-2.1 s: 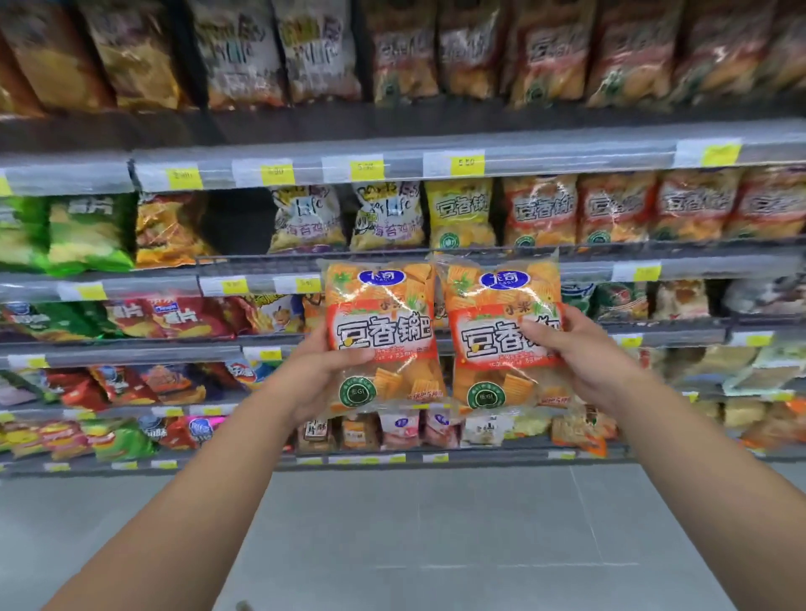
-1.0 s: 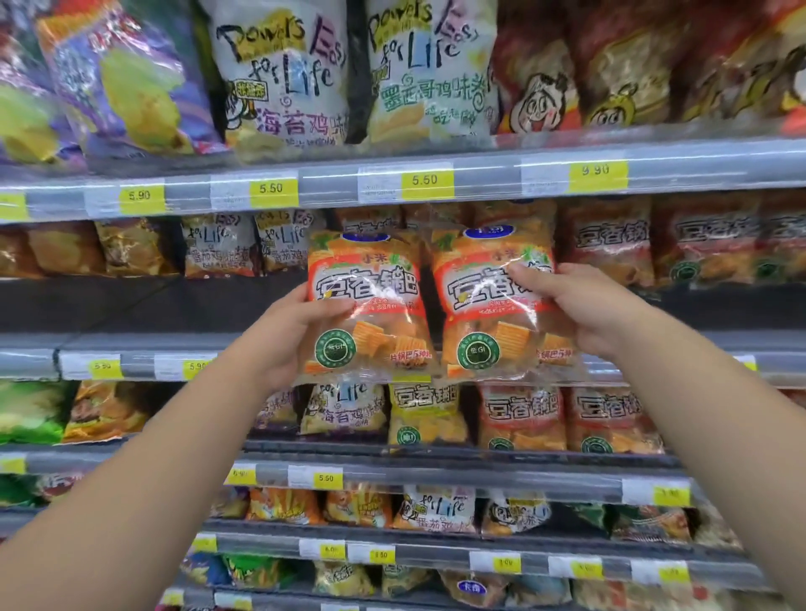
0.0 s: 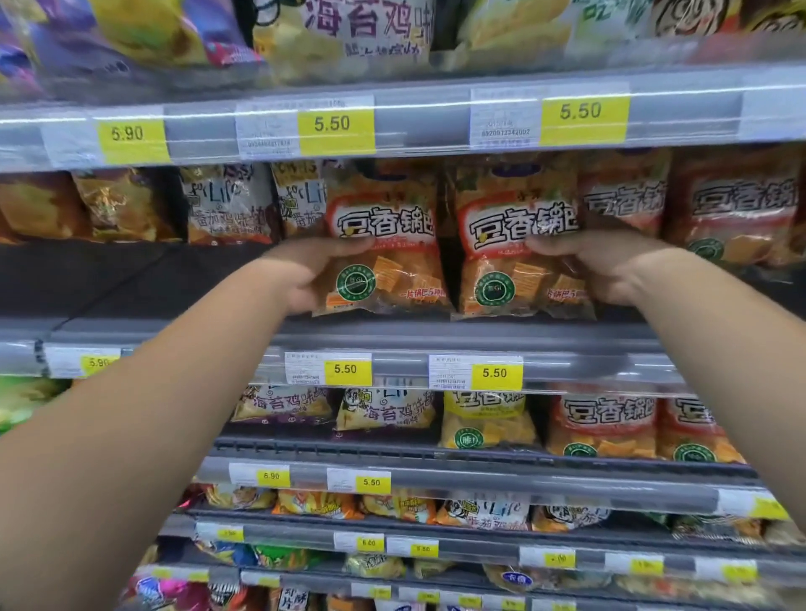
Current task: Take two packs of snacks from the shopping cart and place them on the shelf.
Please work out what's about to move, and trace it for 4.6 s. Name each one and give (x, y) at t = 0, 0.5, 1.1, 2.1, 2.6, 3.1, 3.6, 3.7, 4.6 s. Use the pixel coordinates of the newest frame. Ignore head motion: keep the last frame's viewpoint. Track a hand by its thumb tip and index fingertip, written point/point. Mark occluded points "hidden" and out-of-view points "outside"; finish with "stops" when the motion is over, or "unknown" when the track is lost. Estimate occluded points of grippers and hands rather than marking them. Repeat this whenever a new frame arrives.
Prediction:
orange rice cracker bag: (384, 243) (389, 218) (395, 214) (400, 207) (396, 208) (396, 208) (396, 208) (396, 208) hidden
orange rice cracker bag: (519, 237) (505, 218) (500, 214) (500, 209) (492, 215) (492, 215) (492, 215) hidden hidden
left hand: (390, 241)/(355, 231) (388, 232)/(361, 185) (393, 241)/(374, 220) (425, 271)/(421, 236) (439, 287)/(433, 236) (409, 395)/(366, 330) outside outside unknown
right hand: (507, 234)/(514, 231) (499, 220)/(530, 193) (487, 252)/(537, 213) (491, 258)/(502, 245) (501, 277)/(515, 237) (447, 383)/(450, 317) outside/(256, 596) outside unknown

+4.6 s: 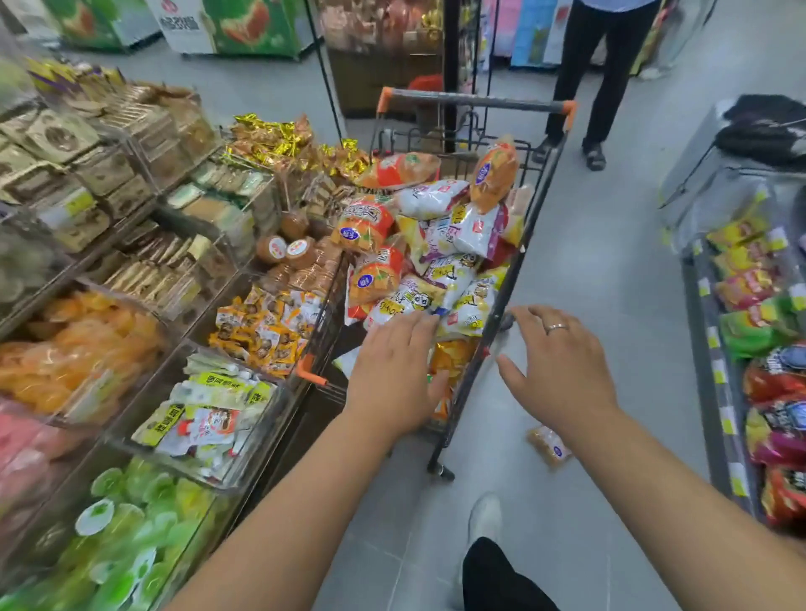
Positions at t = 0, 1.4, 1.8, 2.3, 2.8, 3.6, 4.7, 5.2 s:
orange rice cracker bag: (361, 224) (347, 194) (346, 196) (346, 215) (356, 245) (370, 231) (377, 233) (436, 247)
orange rice cracker bag: (375, 275) (346, 240) (353, 246) (393, 246) (399, 229) (408, 230) (414, 266) (481, 283)
left hand: (439, 364)/(423, 311) (354, 222)/(337, 211) (360, 216)/(340, 226) (364, 243)/(355, 264) (377, 276)/(375, 302) (382, 244)/(383, 245) (389, 251)/(380, 254) (457, 273)/(451, 272)
right hand: (494, 350)/(509, 303) (361, 262)/(388, 235) (365, 277)/(396, 238) (406, 280)/(422, 249) (419, 259)/(428, 260) (402, 286)/(429, 284) (426, 264)/(458, 298) (508, 312)/(534, 318)

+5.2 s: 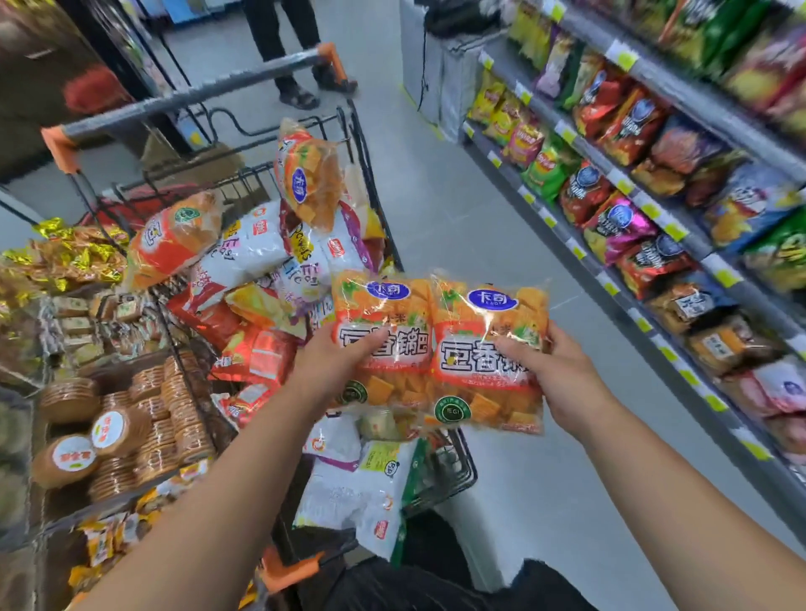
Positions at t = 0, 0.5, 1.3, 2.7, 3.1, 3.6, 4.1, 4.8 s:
orange rice cracker bag: (383, 343) outside outside hidden hidden hidden hidden hidden
orange rice cracker bag: (489, 354) outside outside hidden hidden hidden hidden hidden
left hand: (398, 333)/(380, 329) outside/(774, 370) unknown
right hand: (502, 342)/(516, 321) outside unknown

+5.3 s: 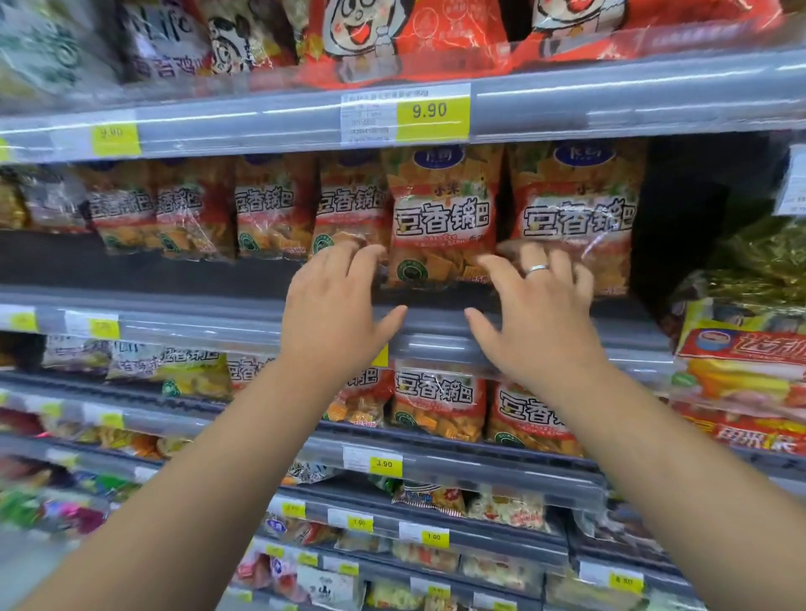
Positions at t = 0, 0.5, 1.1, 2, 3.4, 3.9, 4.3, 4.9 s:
left hand: (400, 306)/(369, 255) (149, 470)/(109, 402) outside unknown
right hand: (468, 301)/(479, 250) (215, 441)/(226, 375) outside unknown

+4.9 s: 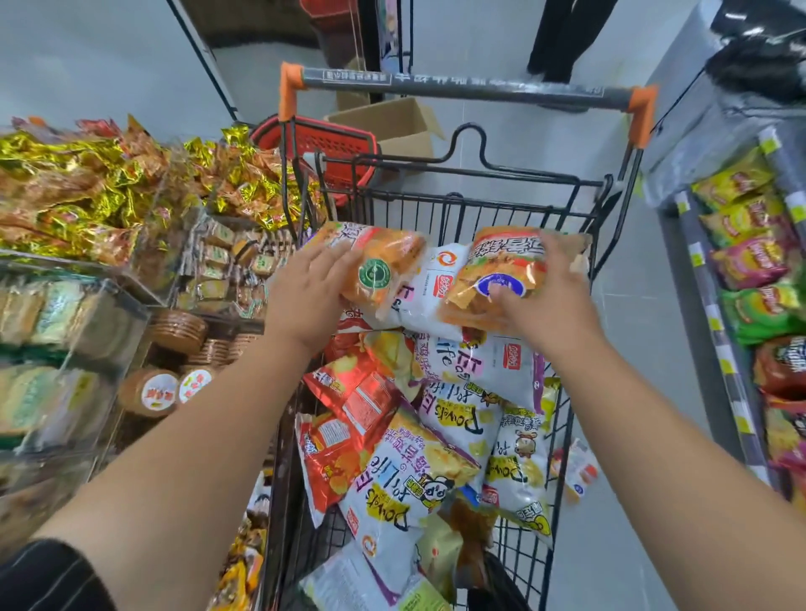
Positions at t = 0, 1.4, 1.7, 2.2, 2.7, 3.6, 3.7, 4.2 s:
orange rice cracker bag: (369, 262) (356, 324) (419, 364) outside hidden hidden hidden hidden
orange rice cracker bag: (506, 277) (538, 400) (648, 492) outside hidden hidden hidden hidden
left hand: (340, 290)/(352, 245) (362, 365)/(345, 336) (428, 449)/(414, 370) outside unknown
right hand: (491, 281)/(534, 235) (522, 389)/(577, 353) (666, 458)/(745, 453) outside unknown

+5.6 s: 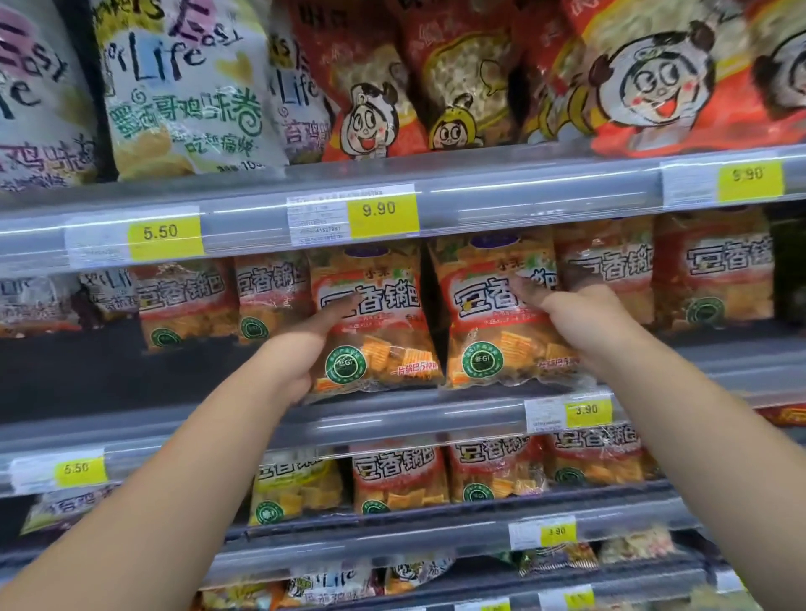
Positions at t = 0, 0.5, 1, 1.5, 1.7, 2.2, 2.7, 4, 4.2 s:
orange rice cracker bag: (373, 317) (370, 306) (372, 303) (369, 294) (369, 294) (369, 294) hidden hidden hidden
orange rice cracker bag: (506, 307) (489, 295) (491, 290) (503, 283) (503, 283) hidden hidden hidden hidden
left hand: (367, 279)/(347, 304) (373, 284)/(310, 271) (388, 318)/(338, 286) (393, 349)/(340, 286) (377, 404)/(327, 334) outside unknown
right hand: (501, 265)/(533, 267) (498, 270)/(534, 240) (474, 339)/(489, 297) (467, 348)/(475, 315) (449, 398)/(444, 351) outside/(242, 597) unknown

